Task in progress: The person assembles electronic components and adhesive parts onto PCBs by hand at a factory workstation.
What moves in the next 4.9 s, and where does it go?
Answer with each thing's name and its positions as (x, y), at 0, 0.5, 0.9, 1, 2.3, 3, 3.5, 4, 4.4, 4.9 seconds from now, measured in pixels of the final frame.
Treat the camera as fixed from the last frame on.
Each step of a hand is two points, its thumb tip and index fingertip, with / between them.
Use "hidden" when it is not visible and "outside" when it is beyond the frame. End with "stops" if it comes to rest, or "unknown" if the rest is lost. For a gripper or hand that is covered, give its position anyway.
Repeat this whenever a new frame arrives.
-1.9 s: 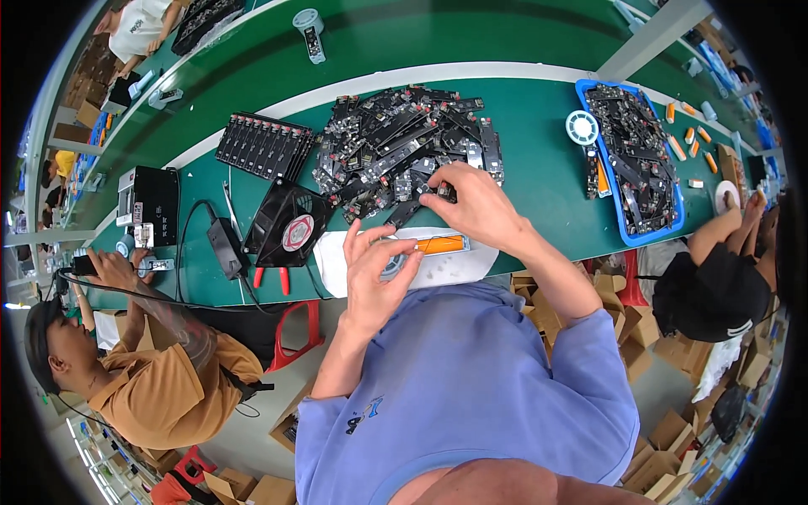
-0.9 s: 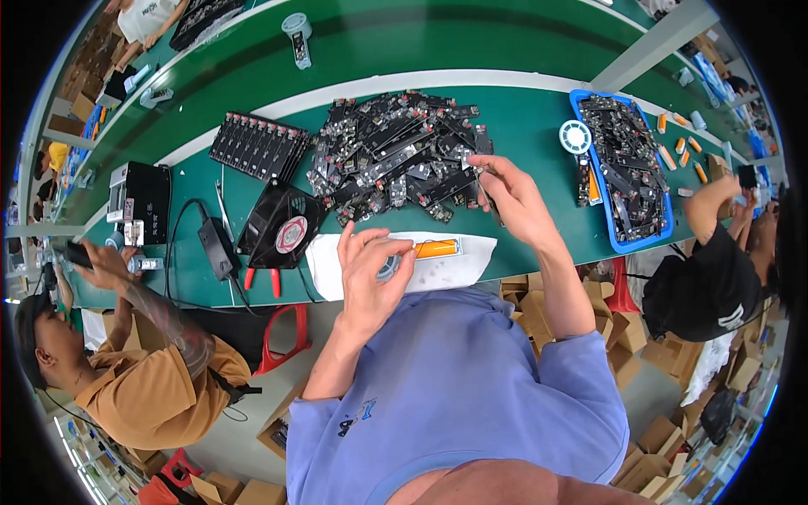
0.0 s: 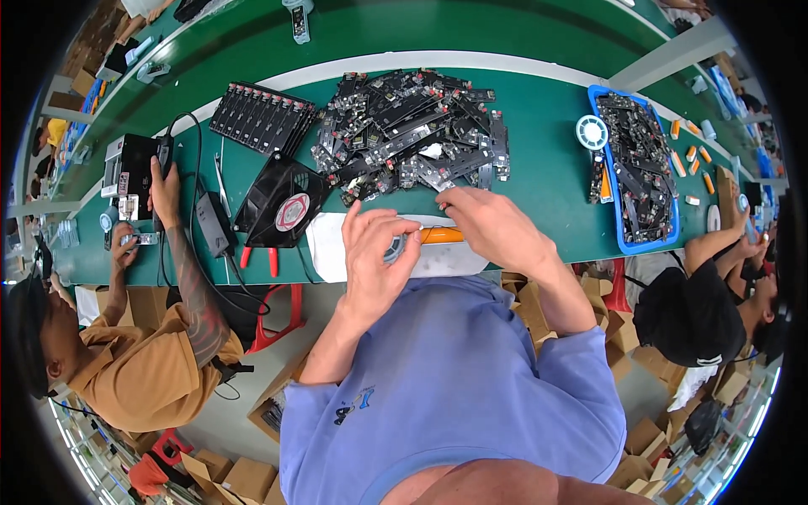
light blue handheld fan housing with orange battery: (420, 239) (410, 239) (402, 245) (402, 245) (412, 241) (412, 240) (410, 239) (411, 244) (420, 239) (421, 238)
narrow black circuit board: (448, 207) (450, 232) (448, 236) (448, 237) (445, 240) (450, 232) stops
right hand: (453, 212)/(444, 200) (436, 230)/(432, 214) (435, 236)/(429, 214) (434, 237)/(429, 214) (436, 237)/(427, 214) (438, 233)/(432, 212) (438, 234)/(430, 213) (436, 232)/(434, 214) (435, 233)/(434, 217) (435, 235)/(434, 221)

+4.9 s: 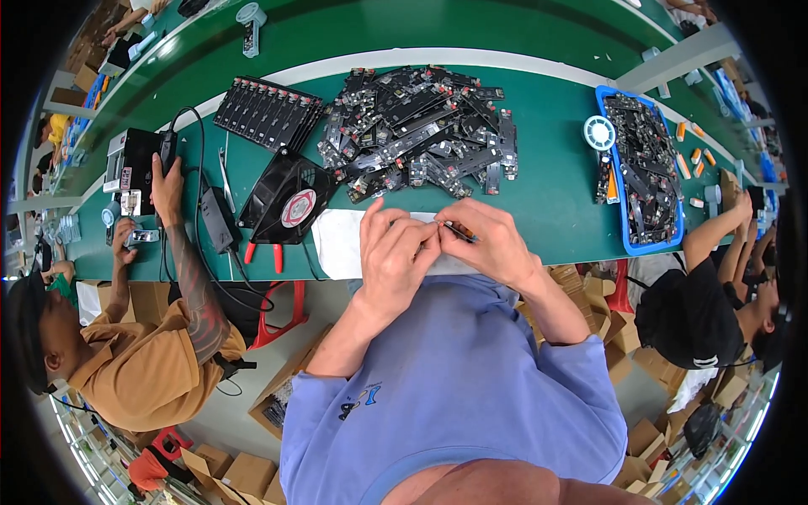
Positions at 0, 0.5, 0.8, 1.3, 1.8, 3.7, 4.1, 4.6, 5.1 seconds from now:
left hand: (433, 235)/(433, 227) (430, 235)/(430, 227) (433, 237)/(433, 229) (433, 237)/(435, 232) (430, 236)/(433, 231) (414, 259)/(419, 246) (426, 248)/(428, 236) (424, 253)/(425, 238) (428, 253)/(425, 246)
right hand: (443, 233)/(442, 219) (442, 232)/(443, 217) (446, 234)/(444, 219) (445, 236)/(444, 222) (443, 236)/(442, 223) (454, 222)/(453, 209) (448, 222)/(448, 210) (447, 223)/(445, 214) (446, 215)/(445, 205)

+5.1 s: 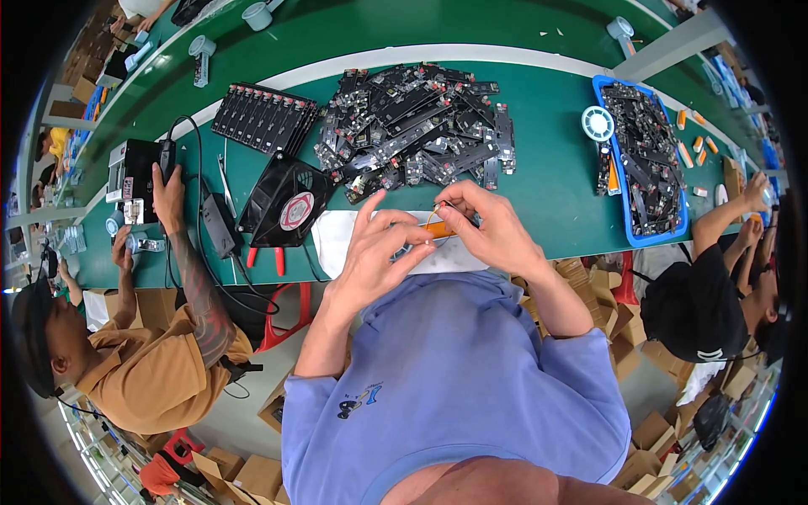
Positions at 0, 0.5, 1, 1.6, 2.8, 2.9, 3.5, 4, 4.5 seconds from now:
narrow black circuit board: (461, 212) (466, 216) (460, 235) (459, 239) hidden hidden (457, 236) stops
left hand: (428, 252)/(425, 244) (425, 246)/(428, 237) (425, 235)/(423, 229) stops
right hand: (444, 212)/(442, 202) (448, 215)/(444, 203) (445, 232)/(440, 216) (443, 233)/(437, 215) (442, 236)/(438, 210) (443, 235)/(437, 210) (446, 231)/(440, 212) (440, 234)/(440, 214) (440, 238)/(436, 218)

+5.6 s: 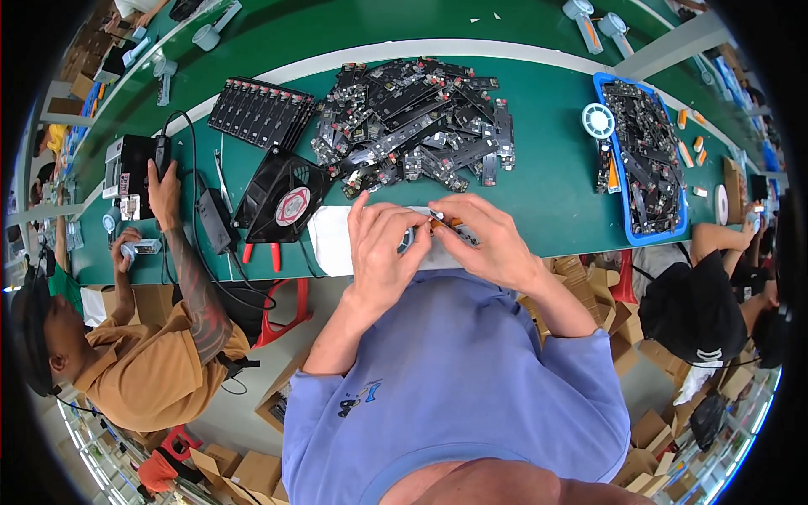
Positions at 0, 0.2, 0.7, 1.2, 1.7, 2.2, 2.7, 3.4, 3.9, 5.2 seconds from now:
light blue handheld fan housing with orange battery: (419, 232) (428, 229) (414, 233) (411, 231) (408, 231) (406, 229) (403, 228) (409, 227) stops
narrow black circuit board: (456, 229) (452, 228) (427, 273) (405, 275) (397, 279) (396, 280) (391, 285) (433, 236) (448, 237) (423, 226)
left hand: (423, 228)/(421, 220) (421, 237)/(420, 226) (438, 288)/(424, 262) (416, 284)/(402, 256) (410, 284)/(399, 256) (409, 284)/(396, 260) (409, 289)/(390, 266) (414, 268)/(416, 256) (404, 248)/(414, 232) (409, 242)/(408, 228)
right hand: (441, 233)/(434, 206) (445, 242)/(434, 214) (434, 253)/(436, 242) (434, 263)/(424, 246) (426, 261)/(409, 246) (426, 260)/(411, 250) (426, 264)/(411, 257) (444, 252)/(451, 211) (448, 246)/(446, 224) (437, 241)/(430, 220)

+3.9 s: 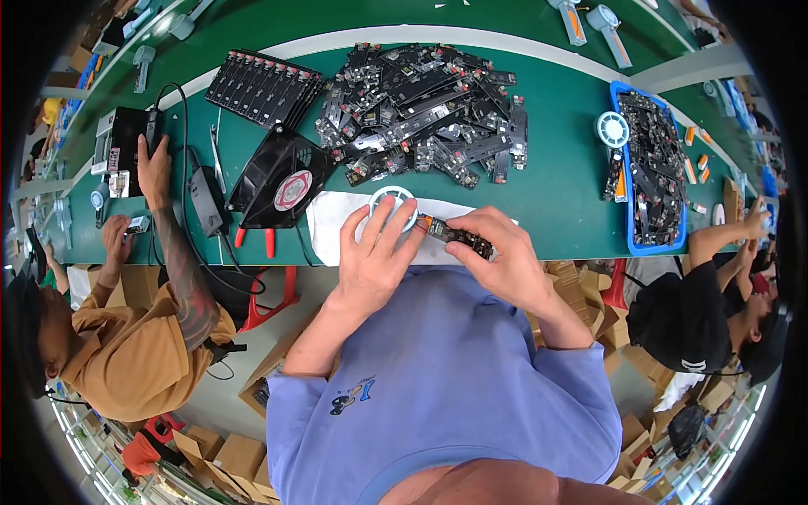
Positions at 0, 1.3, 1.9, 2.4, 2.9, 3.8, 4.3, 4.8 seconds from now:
light blue handheld fan housing with orange battery: (420, 222) (421, 218) (437, 224) (432, 234) (445, 198) outside outside outside
narrow black circuit board: (460, 236) (434, 223) (447, 228) (451, 241) (484, 213) outside outside outside
light blue handheld fan housing with orange battery: (610, 33) (610, 33) (610, 33) (610, 33) (610, 33) (610, 33) (610, 33) (572, 9)
left hand: (407, 241)/(419, 226) (413, 235)/(415, 221) (417, 238)/(422, 217) (408, 242)/(426, 222) (421, 232)/(443, 214) (430, 245)/(434, 228) (420, 239)/(425, 230) (420, 230)/(424, 223)
right hand: (455, 244)/(454, 221) (443, 237)/(438, 215) (439, 243)/(438, 221) (450, 246)/(451, 218) (479, 210)/(482, 179) outside outside (548, 29)/(560, 21)

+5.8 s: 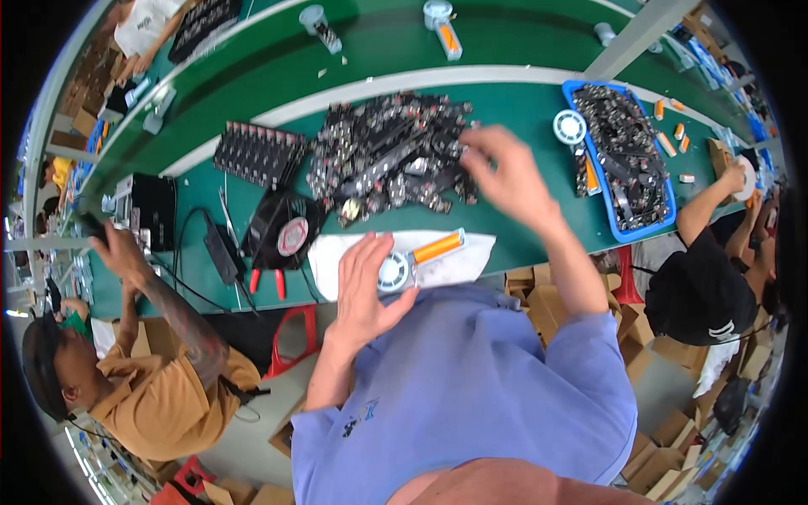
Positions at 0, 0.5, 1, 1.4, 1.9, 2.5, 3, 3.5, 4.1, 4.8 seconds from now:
narrow black circuit board: hidden (482, 154) (488, 179) (495, 183) (454, 235) (448, 236) (448, 243) stops
left hand: (409, 286)/(392, 242) (400, 281)/(401, 250) (410, 267)/(413, 259) (411, 253)/(408, 245) (420, 244)/(419, 235) stops
right hand: (466, 162)/(469, 138) (474, 135)/(483, 122) (483, 152)/(480, 139) (487, 162)/(481, 153) (438, 233)/(434, 220) stops

